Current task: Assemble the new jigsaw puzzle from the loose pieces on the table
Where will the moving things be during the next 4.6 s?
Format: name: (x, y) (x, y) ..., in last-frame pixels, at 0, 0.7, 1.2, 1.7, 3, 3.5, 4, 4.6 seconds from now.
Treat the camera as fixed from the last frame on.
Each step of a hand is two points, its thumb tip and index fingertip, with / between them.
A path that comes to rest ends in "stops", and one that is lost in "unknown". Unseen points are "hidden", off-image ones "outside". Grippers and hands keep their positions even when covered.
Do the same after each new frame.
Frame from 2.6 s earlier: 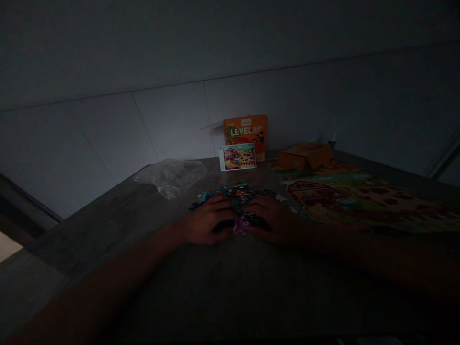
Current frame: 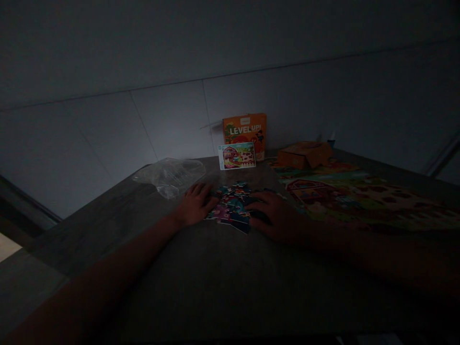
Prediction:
puzzle reference picture card: (237, 156) (237, 156) (237, 156) (237, 156) (237, 156) (237, 156) (233, 155) (266, 191)
left hand: (218, 200)/(215, 188) (226, 216)/(242, 205) (239, 233)/(244, 215) (226, 213)/(231, 200) (224, 213)/(218, 192) (221, 205)/(218, 191) (220, 205)/(218, 192) (231, 189)/(231, 197)
right hand: (251, 220)/(246, 208) (253, 223)/(240, 211) (250, 227)/(242, 211) (251, 226)/(241, 210) (253, 221)/(244, 215) (251, 201)/(246, 195) (234, 152)/(235, 149) (241, 222)/(241, 225)

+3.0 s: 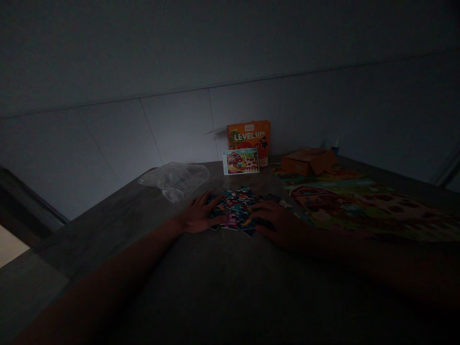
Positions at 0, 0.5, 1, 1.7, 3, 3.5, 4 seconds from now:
puzzle reference picture card: (241, 161) (241, 161) (237, 160) (272, 196) (252, 279) (247, 200) (244, 211)
left hand: (228, 218)/(222, 196) (225, 210)/(222, 195) (224, 210)/(221, 196) (237, 194)/(235, 202) (260, 238)/(257, 241) (216, 189)/(218, 205) (227, 201)/(220, 207)
right hand: (257, 227)/(248, 221) (255, 206)/(250, 201) (238, 157)/(240, 155) (246, 227)/(246, 230) (268, 271)/(290, 269) (270, 201)/(272, 208) (267, 214)/(274, 218)

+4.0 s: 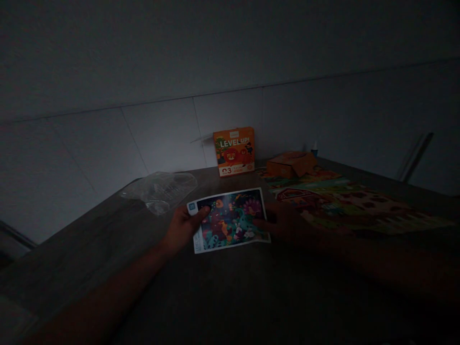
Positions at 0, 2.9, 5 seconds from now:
puzzle reference picture card: (229, 220) (235, 235) (226, 168)
left hand: (213, 210)/(206, 218) (217, 244)/(222, 231) (211, 215)/(210, 203)
right hand: (253, 220)/(261, 224) (256, 245)/(242, 221) (235, 191)/(236, 178)

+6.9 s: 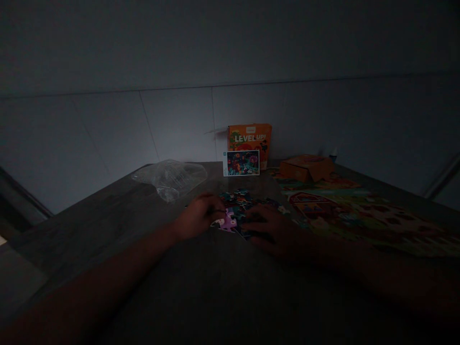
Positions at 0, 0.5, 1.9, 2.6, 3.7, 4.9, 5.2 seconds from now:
purple puzzle piece: (227, 222) (234, 220) (241, 244) (241, 258) stops
left hand: (225, 215)/(223, 214) (227, 209)/(234, 200) (234, 241)/(238, 239) (234, 256)/(242, 253) (232, 281)/(242, 254) (231, 276)/(241, 255) (221, 225)/(222, 204)
right hand: (253, 241)/(241, 233) (255, 242)/(240, 229) (253, 246)/(251, 245) (254, 259)/(257, 258) (256, 267)/(254, 263) (257, 260)/(260, 264) (255, 245)/(249, 245)

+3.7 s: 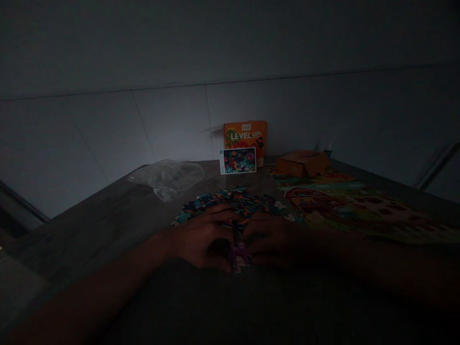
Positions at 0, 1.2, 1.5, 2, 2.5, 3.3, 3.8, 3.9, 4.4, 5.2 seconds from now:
dark blue and red puzzle piece: hidden hidden hidden hidden (200, 204) (202, 192) hidden hidden hidden hidden
left hand: (230, 276)/(240, 250) (230, 271)/(239, 251) (220, 222)/(220, 202) (210, 220)/(205, 199) (202, 212)/(207, 203) (200, 189)/(199, 193) (212, 207)/(207, 191) (214, 208)/(211, 195) (206, 194)/(206, 197) (229, 224)/(247, 213)
right hand: (254, 262)/(251, 258) (255, 254)/(258, 258) (252, 241)/(247, 241) (253, 239)/(247, 241) (253, 239)/(248, 241) (253, 239)/(249, 243) (253, 239)/(248, 244) (253, 239)/(248, 243) (253, 240)/(248, 243) (251, 238)/(238, 217)

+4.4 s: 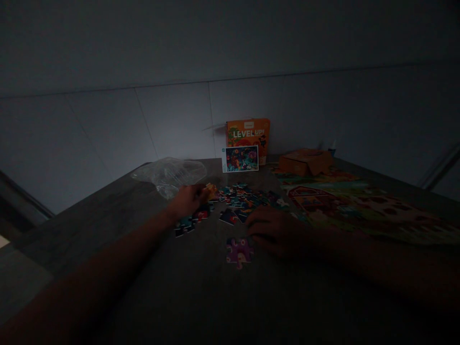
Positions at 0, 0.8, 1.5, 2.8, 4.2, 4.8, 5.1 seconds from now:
teal patterned puzzle piece: hidden (241, 224) (243, 226) (235, 204) hidden hidden hidden
left hand: (208, 192)/(208, 195) (231, 222)/(249, 210) (239, 242)/(250, 207) (229, 215)/(236, 194) (217, 226)/(212, 216) (214, 202)/(206, 206) (207, 210)/(197, 213)
right hand: (255, 237)/(250, 240) (253, 236)/(240, 215) (252, 236)/(247, 218) (255, 224)/(249, 206) (254, 224)/(249, 211) stops

